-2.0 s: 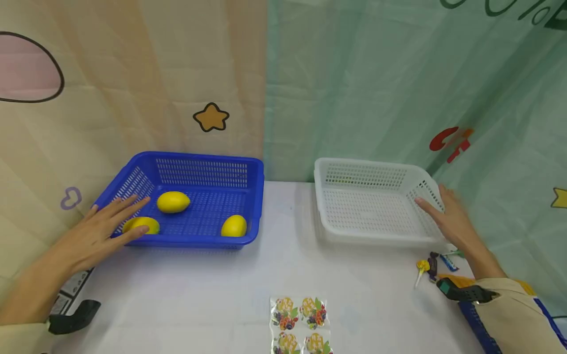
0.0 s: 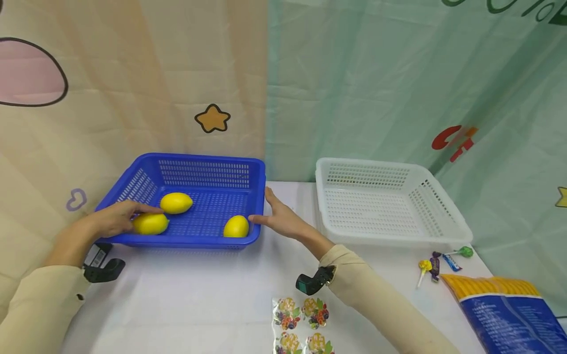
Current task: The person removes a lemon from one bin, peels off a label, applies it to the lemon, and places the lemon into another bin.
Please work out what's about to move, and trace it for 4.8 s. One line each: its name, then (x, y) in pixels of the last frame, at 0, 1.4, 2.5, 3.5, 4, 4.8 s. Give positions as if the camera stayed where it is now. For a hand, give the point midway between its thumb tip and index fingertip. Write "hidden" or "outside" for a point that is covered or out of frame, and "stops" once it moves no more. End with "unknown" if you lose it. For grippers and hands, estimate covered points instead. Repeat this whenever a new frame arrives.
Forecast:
yellow lemon: (151, 224) (172, 209) (244, 204) (284, 216) (300, 215) (308, 220)
left hand: (146, 224) (169, 209) (242, 204) (285, 215) (299, 214) (302, 219)

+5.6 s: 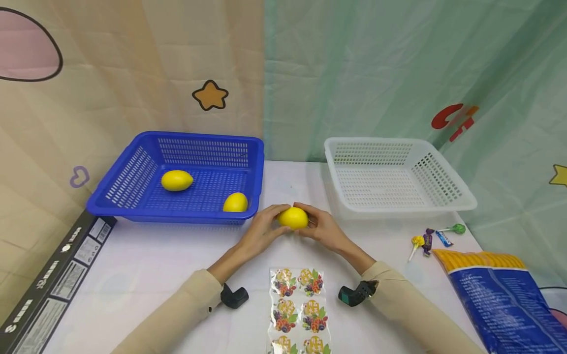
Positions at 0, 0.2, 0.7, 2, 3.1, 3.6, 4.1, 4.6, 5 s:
sheet of fruit stickers: (298, 312) (298, 312) (298, 312) (298, 315) (302, 263) (303, 258) (308, 259) (327, 274) (321, 297)
fruit label sticker: (284, 282) (284, 282) (284, 282) (284, 282) (286, 240) (287, 235) (292, 229) (292, 222) (292, 222)
left hand: (289, 219) (287, 220) (286, 222) (292, 221) (286, 231) (289, 227) (286, 223) (283, 218) (283, 218)
right hand: (293, 219) (291, 220) (291, 222) (312, 283) (316, 243) (319, 239) (323, 235) (339, 251) (332, 268)

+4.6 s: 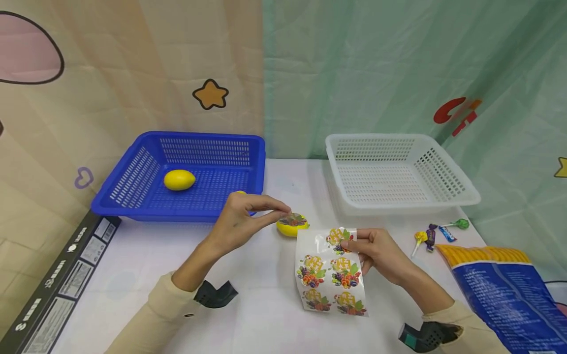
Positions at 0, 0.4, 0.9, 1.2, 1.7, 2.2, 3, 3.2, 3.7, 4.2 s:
sheet of fruit stickers: (329, 270) (323, 294) (307, 311) stops
fruit label sticker: (293, 219) (294, 220) (293, 221) (292, 222) (292, 221) (291, 226) (294, 231) stops
left hand: (284, 216) (285, 216) (285, 216) (284, 215) (285, 215) (286, 220) (291, 223) stops
right hand: (341, 248) (335, 265) (321, 281) (333, 254) (312, 225) (284, 230) (284, 235) stops

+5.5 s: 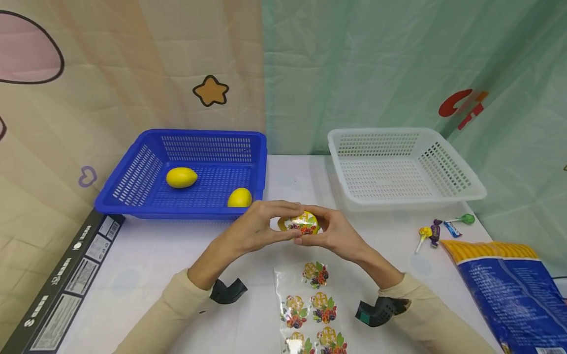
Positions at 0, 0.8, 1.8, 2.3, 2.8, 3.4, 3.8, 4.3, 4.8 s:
yellow lemon: (299, 223) (296, 229) (296, 233) (314, 208) (364, 183) (368, 191) (368, 193) (367, 192) (361, 194)
fruit label sticker: (302, 223) (302, 228) (302, 232) (319, 207) (367, 179) (373, 191) (371, 194) (369, 193) (364, 193)
left hand: (300, 226) (300, 230) (300, 235) (318, 209) (366, 181) (368, 194) (365, 192) (366, 191) (362, 188)

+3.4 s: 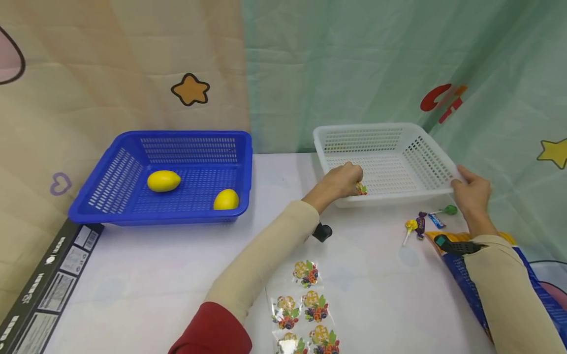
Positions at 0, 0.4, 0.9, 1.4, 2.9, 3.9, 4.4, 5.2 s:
fruit label sticker: (361, 188) (359, 191) (357, 189) (352, 190) stops
left hand: (356, 190) (352, 188) (354, 188) (349, 185) (181, 168) (157, 179) stops
right hand: (461, 171) (461, 171) (462, 171) (461, 172) (440, 147) (264, 165) (243, 176) (243, 176)

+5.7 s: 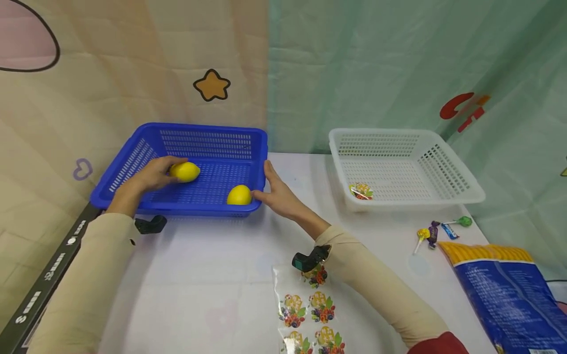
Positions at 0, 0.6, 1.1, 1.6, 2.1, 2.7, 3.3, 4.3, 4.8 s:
yellow lemon: (185, 172) (184, 164) (200, 161) (230, 168) (268, 175) (302, 181) (308, 202) (302, 212) (302, 213)
left hand: (178, 170) (176, 163) (190, 162) (222, 169) (259, 175) (292, 180) (301, 202) (294, 212) (295, 214)
right hand: (257, 174) (257, 175) (257, 175) (257, 175) (269, 173) (297, 181) (304, 203) (297, 214) (324, 216)

